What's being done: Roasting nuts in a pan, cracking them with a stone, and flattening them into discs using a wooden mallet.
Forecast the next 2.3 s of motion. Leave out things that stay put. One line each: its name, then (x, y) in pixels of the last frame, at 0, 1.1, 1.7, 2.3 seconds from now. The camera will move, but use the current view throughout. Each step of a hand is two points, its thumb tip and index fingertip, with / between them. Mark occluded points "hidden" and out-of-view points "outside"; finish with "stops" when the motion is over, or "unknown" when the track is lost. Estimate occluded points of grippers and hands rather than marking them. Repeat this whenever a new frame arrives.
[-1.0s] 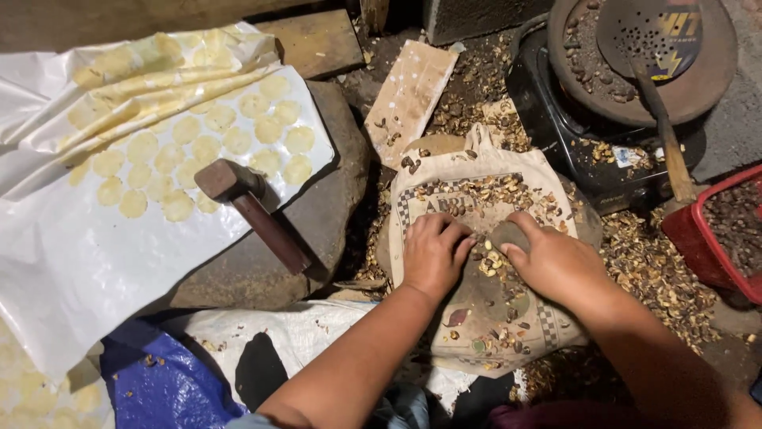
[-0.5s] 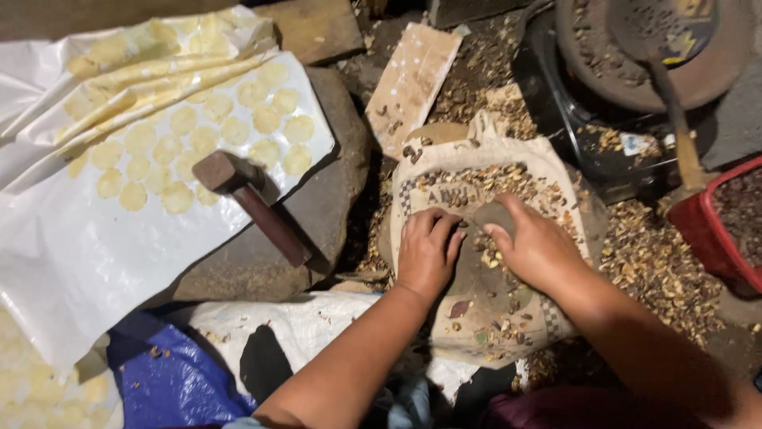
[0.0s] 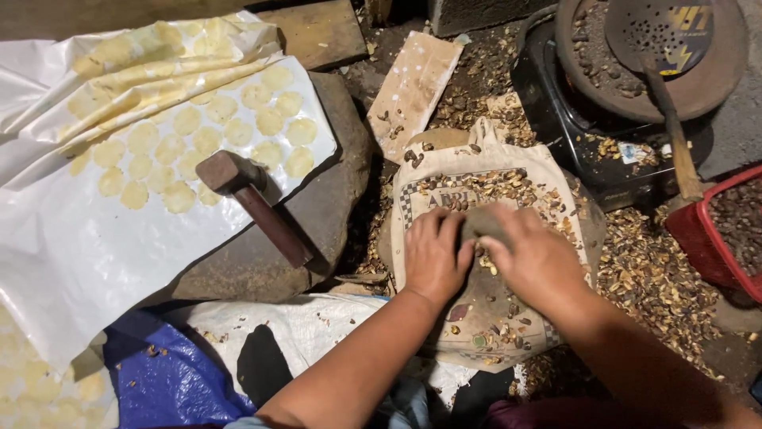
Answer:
rounded grey stone: (485, 225) (493, 228) (472, 230) (500, 237)
left hand: (471, 243)/(462, 219) (453, 241)/(455, 227) (454, 242)/(452, 223) (472, 234)/(467, 228)
right hand: (484, 240)/(485, 209) (489, 242)/(498, 212) (477, 248)/(476, 216) (502, 251)/(501, 223)

